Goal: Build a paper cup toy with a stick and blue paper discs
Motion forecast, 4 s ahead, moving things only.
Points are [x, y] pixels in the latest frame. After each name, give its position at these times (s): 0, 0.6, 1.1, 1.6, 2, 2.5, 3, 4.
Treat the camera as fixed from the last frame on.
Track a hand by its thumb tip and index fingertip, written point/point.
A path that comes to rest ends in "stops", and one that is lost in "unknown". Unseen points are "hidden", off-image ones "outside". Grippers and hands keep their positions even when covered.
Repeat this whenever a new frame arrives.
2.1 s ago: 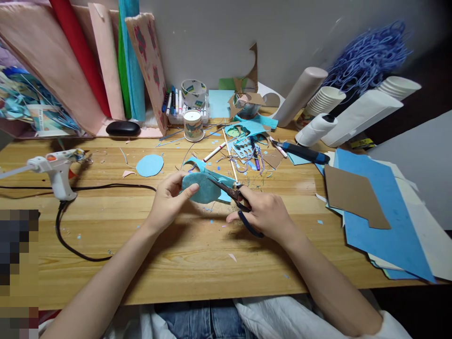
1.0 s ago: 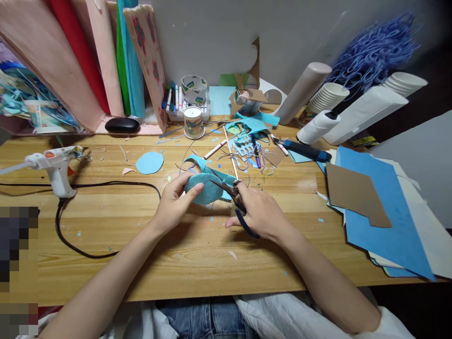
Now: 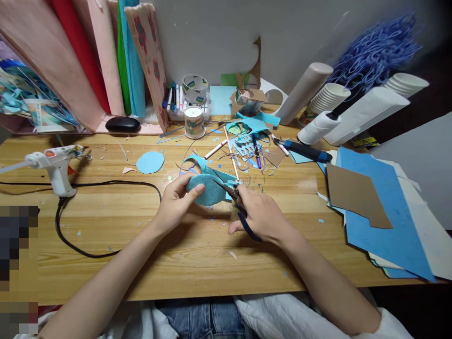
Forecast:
blue felt disc: [206, 189] [203, 189] [203, 189] [202, 189] [203, 191] [205, 192] [200, 184] [144, 161]
black scissors: [236, 197] [236, 194] [235, 193] [235, 194] [236, 197] [235, 196] [243, 184] [255, 171]
blue felt offcut sheet: [227, 183] [227, 183] [227, 183] [227, 183] [227, 183] [227, 183] [227, 183] [215, 183]
left hand: [205, 186]/[204, 185] [202, 187]/[204, 182] [202, 188]/[205, 188] [200, 188]/[201, 185] [203, 189]/[205, 189] [205, 191]/[208, 190] [200, 180]/[199, 181] [210, 202]/[214, 185]
right hand: [220, 224]/[236, 203] [222, 222]/[237, 202] [225, 220]/[240, 197] [227, 212]/[245, 205] [225, 217]/[238, 203] [225, 216]/[239, 203] [236, 192]/[244, 194] [251, 175]/[252, 178]

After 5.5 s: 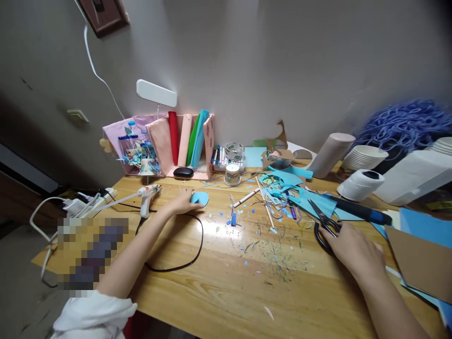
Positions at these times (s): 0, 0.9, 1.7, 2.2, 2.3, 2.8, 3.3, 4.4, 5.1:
blue felt disc: [199, 199] [221, 210] [221, 210] [221, 210] [221, 210] [221, 210] [221, 210] [221, 210] [216, 210]
printed paper cup: [232, 174] [232, 174] [215, 200] [217, 202] [218, 203] [195, 192] stops
left hand: [202, 205]/[196, 194] [231, 185]/[223, 168] [219, 197]/[214, 186] [221, 203]/[216, 190] [221, 202]/[216, 189] [199, 189]/[194, 180] [202, 191]/[197, 181] [203, 191]/[197, 182] [203, 199]/[194, 179]
right hand: [320, 223]/[333, 230] [296, 221]/[296, 216] [287, 228]/[283, 225] [285, 228]/[282, 226] [285, 228]/[282, 225] [284, 230]/[281, 227] [283, 230]/[282, 228] [282, 231]/[281, 228] [215, 221]/[216, 200]

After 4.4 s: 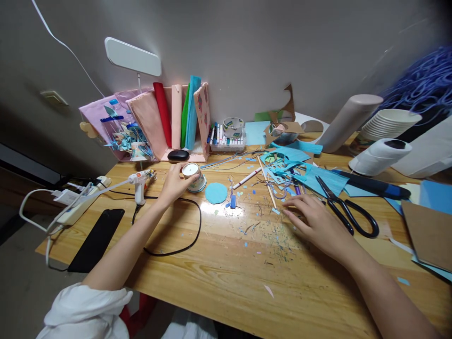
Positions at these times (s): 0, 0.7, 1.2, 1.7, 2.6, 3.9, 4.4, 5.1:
blue felt disc: [216, 193] [213, 194] [218, 188] [220, 175] [223, 172] stops
blue paper disc: [200, 186] [200, 186] [200, 186] [200, 186] [199, 183] [213, 187] stops
black scissors: [335, 199] [335, 199] [335, 199] [335, 199] [335, 199] [335, 199] [330, 195] [236, 222]
printed paper cup: [194, 176] [193, 178] [195, 178] [195, 178] [276, 186] [250, 183] stops
left hand: [198, 175]/[191, 165] [199, 183]/[188, 162] [159, 221]/[150, 206] [150, 225]/[132, 211] [204, 187]/[194, 173] [215, 186]/[211, 185] [210, 184]/[209, 183] [208, 187]/[210, 190]
right hand: [285, 212]/[283, 209] [212, 205]/[213, 183] [218, 191]/[217, 175] [216, 168]/[220, 160] [278, 186]/[284, 169] [285, 200]/[286, 185] [329, 202]/[338, 203] [236, 230]/[234, 245]

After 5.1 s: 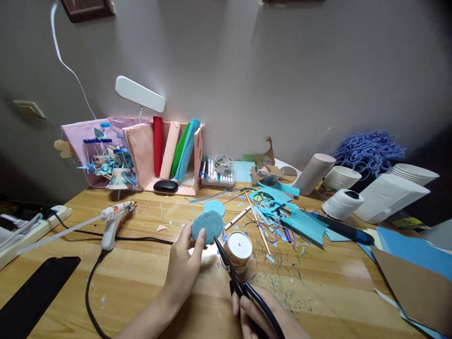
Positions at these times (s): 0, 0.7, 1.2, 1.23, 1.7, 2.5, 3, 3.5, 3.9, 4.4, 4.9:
blue paper disc: [208, 227] [214, 236] [220, 240] [220, 241] [223, 239] [211, 236] [219, 244] [218, 243] [222, 237] [223, 238] [214, 232]
black scissors: [234, 279] [239, 282] [241, 285] [241, 285] [245, 284] [247, 283] [248, 279] [249, 281] [250, 279] [252, 283] [254, 282]
left hand: [205, 231]/[205, 234] [212, 237]/[214, 239] [217, 242]/[221, 244] [217, 242]/[221, 244] [217, 246]/[224, 239] [211, 234]/[212, 232] [217, 239]/[216, 243] [217, 242]/[216, 241] [220, 245]/[219, 241] [220, 247]/[221, 245] [214, 237]/[213, 233]
right hand: [239, 293]/[233, 313] [247, 290]/[235, 325] [250, 286]/[242, 332] [251, 285]/[243, 332] [257, 282]/[253, 335] [249, 286]/[237, 305] [250, 295]/[248, 299] [251, 296]/[248, 301] [249, 292]/[246, 301] [250, 291]/[245, 302] [251, 288]/[239, 294]

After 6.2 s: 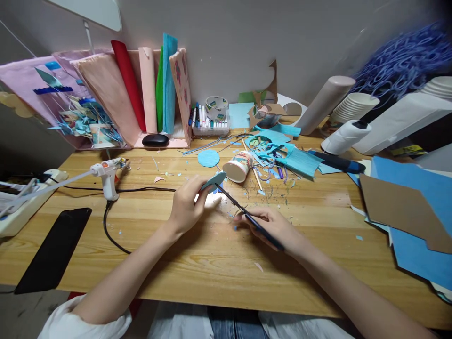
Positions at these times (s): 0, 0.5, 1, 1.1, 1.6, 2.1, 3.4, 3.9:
blue paper disc: [213, 182] [214, 181] [216, 181] [215, 182] [218, 190] [196, 172] [207, 182] [212, 185]
left hand: [210, 188]/[213, 187] [210, 188]/[214, 186] [210, 188]/[214, 186] [210, 190]/[214, 186] [201, 198]/[212, 198] [194, 173]/[194, 172] [206, 182]/[207, 181] [212, 190]/[215, 186]
right hand: [243, 216]/[237, 227] [243, 217]/[235, 229] [240, 217]/[229, 224] [238, 218]/[230, 223] [236, 229]/[235, 229] [239, 217]/[233, 217] [238, 217]/[238, 216] [239, 217]/[242, 218]

